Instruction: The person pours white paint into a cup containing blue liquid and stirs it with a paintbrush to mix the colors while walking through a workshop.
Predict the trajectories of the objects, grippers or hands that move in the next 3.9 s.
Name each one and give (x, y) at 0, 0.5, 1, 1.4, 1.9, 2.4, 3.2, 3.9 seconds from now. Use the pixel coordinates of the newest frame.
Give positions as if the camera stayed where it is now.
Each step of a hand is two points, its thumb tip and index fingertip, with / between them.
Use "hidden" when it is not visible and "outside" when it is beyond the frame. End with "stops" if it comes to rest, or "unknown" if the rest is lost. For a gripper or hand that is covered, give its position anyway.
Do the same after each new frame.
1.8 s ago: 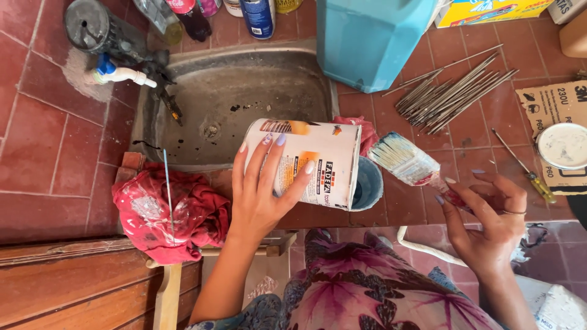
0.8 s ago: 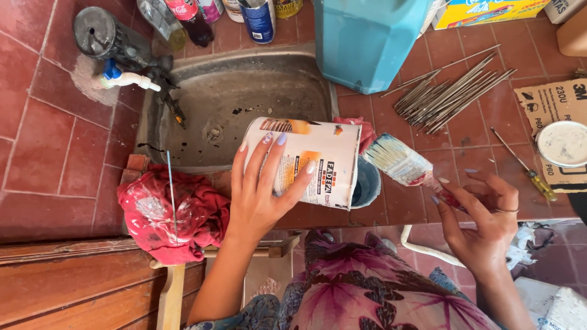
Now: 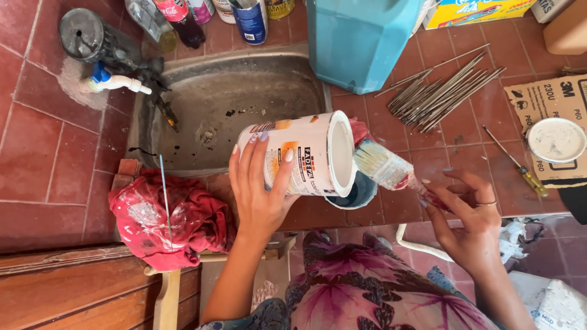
white paint can: (295, 156) (298, 148) (298, 148) (295, 151) (292, 151) (274, 155) (305, 154) (305, 141)
red-handled paintbrush: (406, 179) (406, 182) (407, 181) (415, 179) (426, 179) (408, 189) (410, 167) (419, 176)
left hand: (315, 177)/(287, 156) (318, 170)/(294, 150) (313, 163)/(297, 147) (317, 170)/(288, 150) (311, 181)/(248, 152) (303, 190)/(237, 157) (320, 196)/(258, 145) (321, 173)/(257, 138)
right hand: (430, 201)/(429, 186) (437, 206)/(432, 191) (437, 204)/(433, 187) (445, 200)/(444, 183) (461, 190)/(456, 183) (443, 186)/(436, 187) (452, 176)/(435, 167) (450, 183)/(442, 174)

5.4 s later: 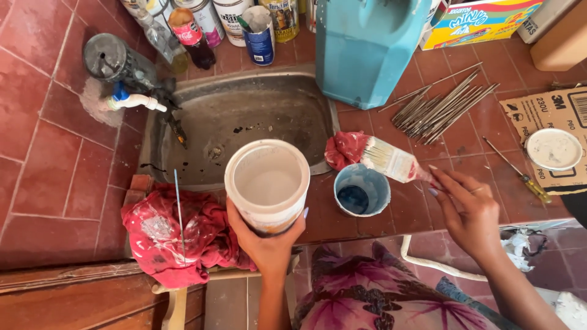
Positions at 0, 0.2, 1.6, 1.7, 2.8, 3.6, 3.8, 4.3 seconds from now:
white paint can: (267, 186) (262, 194) (367, 228) (397, 204) (472, 168) (487, 169) (485, 168) (479, 171)
round paint can lid: (553, 149) (553, 149) (553, 149) (553, 149) (535, 131) (498, 157) (492, 157) (475, 156)
red-handled paintbrush: (414, 171) (405, 171) (364, 148) stops
left hand: (301, 213)/(230, 196) (297, 220)/(228, 202) (412, 284)/(359, 250) (432, 252)/(376, 217) (489, 206)/(419, 162) (488, 176)/(443, 142) (490, 174)/(444, 139) (460, 202)/(482, 168)
right hand: (439, 191)/(435, 172) (427, 191)/(422, 172) (577, 168)/outside (580, 164)/(586, 156) (558, 131)/(554, 126) (543, 174)/(532, 167) (547, 172)/(530, 161) (506, 196)/(500, 167)

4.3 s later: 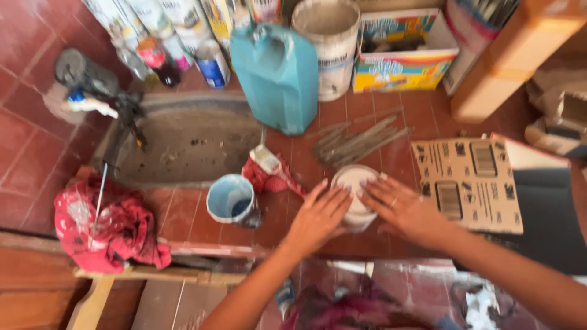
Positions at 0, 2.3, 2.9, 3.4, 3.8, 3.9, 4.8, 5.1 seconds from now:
round paint can lid: (355, 189) (364, 212) (355, 191) (356, 195) (359, 193) (361, 193) (358, 201) (358, 201)
left hand: (342, 230)/(351, 199) (185, 120)/(133, 50) (335, 218)/(346, 195) (342, 205)/(350, 196) (338, 182)/(316, 169) (340, 182)/(318, 171) (295, 267)/(291, 249) (159, 279)/(154, 274)
right hand: (376, 229)/(362, 199) outside/(574, 168) (373, 228)/(356, 196) (368, 227)/(357, 199) (369, 168)/(367, 160) (365, 169)/(363, 161) (422, 135)/(419, 131) (369, 199)/(363, 197)

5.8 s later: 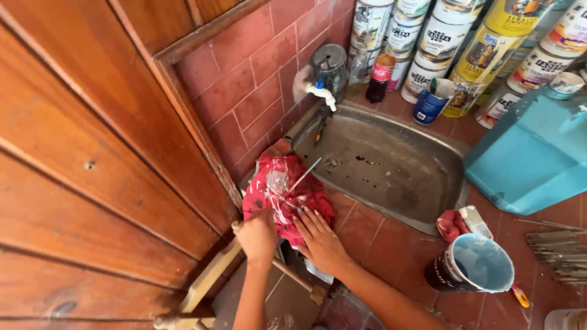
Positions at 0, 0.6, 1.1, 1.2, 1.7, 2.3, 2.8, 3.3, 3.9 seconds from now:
cup with light blue interior: (472, 265) (472, 265) (472, 265) (472, 265) (489, 275) outside outside outside hidden
thin blue-tipped stirring stick: (293, 186) (369, 197) (541, 239) (583, 247) outside outside outside outside hidden
left hand: (260, 219)/(268, 229) (366, 268)/(367, 263) (469, 318)/(461, 304) (455, 301)/(427, 255) (483, 303)/(460, 248) outside outside outside outside
right hand: (295, 244)/(294, 218) (378, 264)/(369, 248) (511, 308)/(509, 297) (560, 320)/(553, 305) outside outside outside outside unknown

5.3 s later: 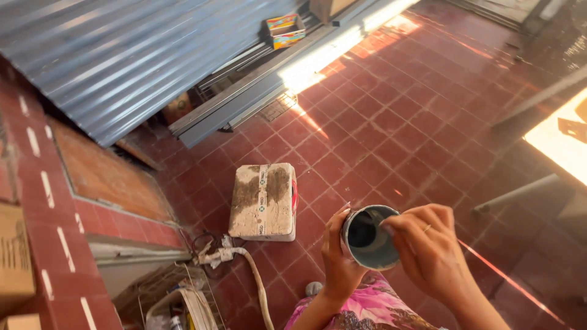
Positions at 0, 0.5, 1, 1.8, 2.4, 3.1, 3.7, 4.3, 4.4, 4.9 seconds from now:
cup with light blue interior: (372, 237) (358, 218) (373, 177) (410, 104) (378, 55) (382, 29) outside outside outside outside
thin blue-tipped stirring stick: (378, 221) (372, 205) (381, 160) (422, 78) (390, 28) (379, 8) outside outside outside outside
left hand: (379, 244)/(346, 214) (364, 227)/(336, 192) (377, 185)/(352, 154) (413, 113)/(391, 86) (379, 61)/(366, 34) (384, 37)/(371, 13) (419, 8)/outside outside outside outside
right hand: (395, 232)/(386, 227) (382, 211)/(379, 207) (388, 163)/(386, 163) (432, 80)/(427, 85) (395, 29)/(394, 31) (387, 6)/(386, 10) outside outside outside outside

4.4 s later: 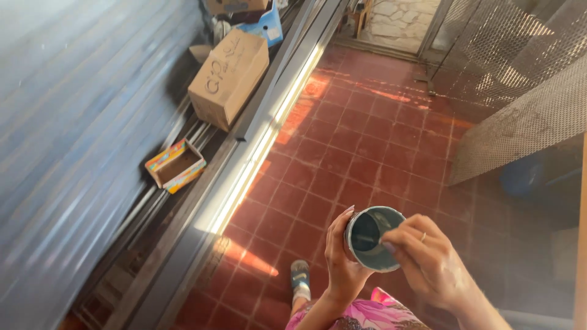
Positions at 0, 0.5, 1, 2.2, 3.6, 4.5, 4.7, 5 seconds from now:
cup with light blue interior: (376, 239) (331, 174) (334, 135) (357, 29) outside outside outside outside
thin blue-tipped stirring stick: (374, 241) (329, 164) (329, 120) (360, 8) outside outside outside outside
left hand: (385, 246)/(349, 215) (338, 185)/(311, 151) (341, 143)/(314, 114) (364, 38)/(344, 14) outside outside outside outside
right hand: (390, 246)/(385, 240) (340, 169)/(339, 167) (340, 122)/(337, 123) (369, 8)/(366, 11) outside outside outside outside

